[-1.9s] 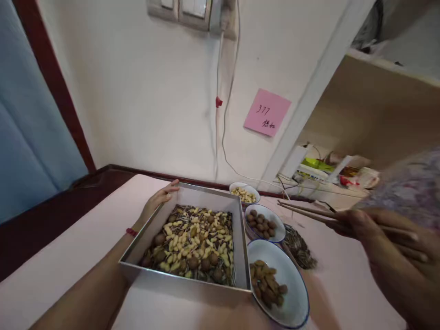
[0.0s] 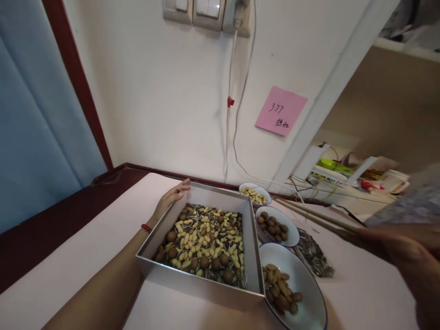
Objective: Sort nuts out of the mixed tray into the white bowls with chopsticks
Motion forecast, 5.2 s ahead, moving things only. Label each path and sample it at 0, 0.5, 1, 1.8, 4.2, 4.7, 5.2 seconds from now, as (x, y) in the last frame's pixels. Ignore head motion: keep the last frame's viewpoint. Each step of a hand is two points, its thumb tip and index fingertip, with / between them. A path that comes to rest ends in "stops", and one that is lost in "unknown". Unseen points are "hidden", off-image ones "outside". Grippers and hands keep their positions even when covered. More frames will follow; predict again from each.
pair of wooden chopsticks: hidden (367, 241) (267, 274) (257, 251) (289, 250) (300, 253) (311, 257)

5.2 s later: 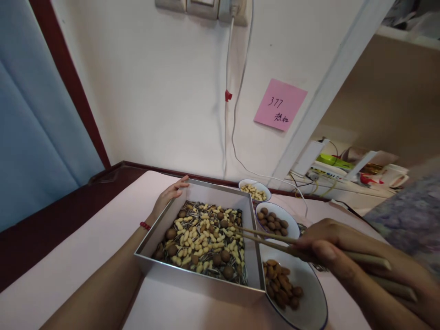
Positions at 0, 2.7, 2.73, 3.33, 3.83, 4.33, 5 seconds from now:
pair of wooden chopsticks: (313, 253) (260, 257) (258, 256) (295, 229) (325, 207) (281, 235) (249, 235)
right hand: (315, 249)/(300, 248) (258, 249)/(263, 278) (257, 249)/(261, 277) unknown

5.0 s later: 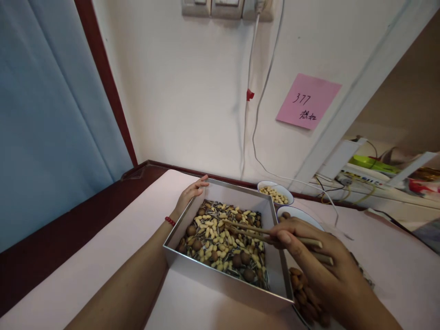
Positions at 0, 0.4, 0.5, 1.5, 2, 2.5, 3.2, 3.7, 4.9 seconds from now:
pair of wooden chopsticks: (275, 237) (304, 243) (309, 248) hidden hidden (349, 253) (262, 251) (265, 250) (326, 256)
right hand: (277, 231)/(268, 240) (306, 238)/(296, 243) (309, 240)/(300, 250) unknown

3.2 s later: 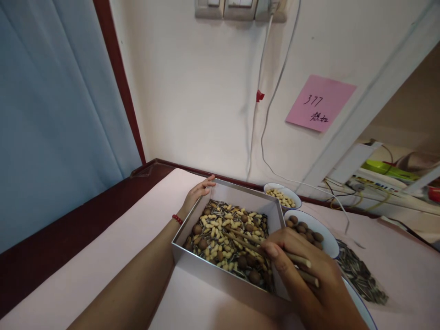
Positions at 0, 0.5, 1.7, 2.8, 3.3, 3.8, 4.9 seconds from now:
pair of wooden chopsticks: (272, 252) (275, 251) (342, 261) hidden hidden (345, 281) (311, 246)
right hand: (269, 246)/(265, 265) (277, 247)/(274, 267) (328, 253)/(314, 263) unknown

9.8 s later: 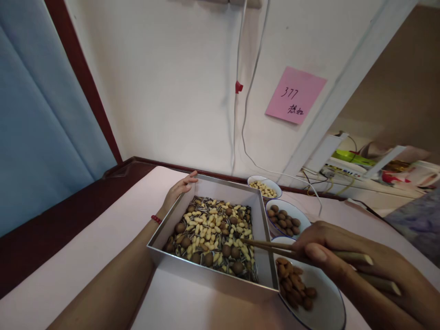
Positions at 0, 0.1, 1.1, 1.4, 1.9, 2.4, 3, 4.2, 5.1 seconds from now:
pair of wooden chopsticks: (313, 257) (306, 256) (355, 210) (334, 209) (264, 243) (262, 244) (327, 211) (318, 220) (244, 239)
right hand: (298, 251)/(295, 262) (295, 243)/(290, 262) (363, 197)/(349, 200) (346, 201)/(328, 203) (268, 236)/(259, 246) (265, 240)/(258, 255) (344, 203)/(322, 203) (334, 212)/(315, 216) (248, 233)/(244, 250)

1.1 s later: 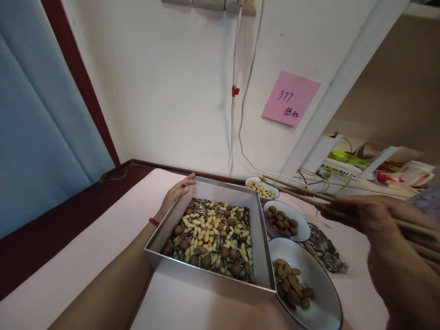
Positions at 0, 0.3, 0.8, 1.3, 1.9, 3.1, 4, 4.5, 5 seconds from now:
pair of wooden chopsticks: (347, 211) (327, 209) (261, 245) (259, 246) (321, 212) (312, 221) (241, 241) (289, 228) (410, 230)
right hand: (355, 198)/(342, 201) (338, 202)/(322, 204) (264, 238)/(255, 248) (262, 241)/(255, 257) (337, 204)/(316, 204) (327, 213)/(309, 217) (245, 234)/(241, 251) (297, 221)/(284, 232) (398, 221)/(388, 223)

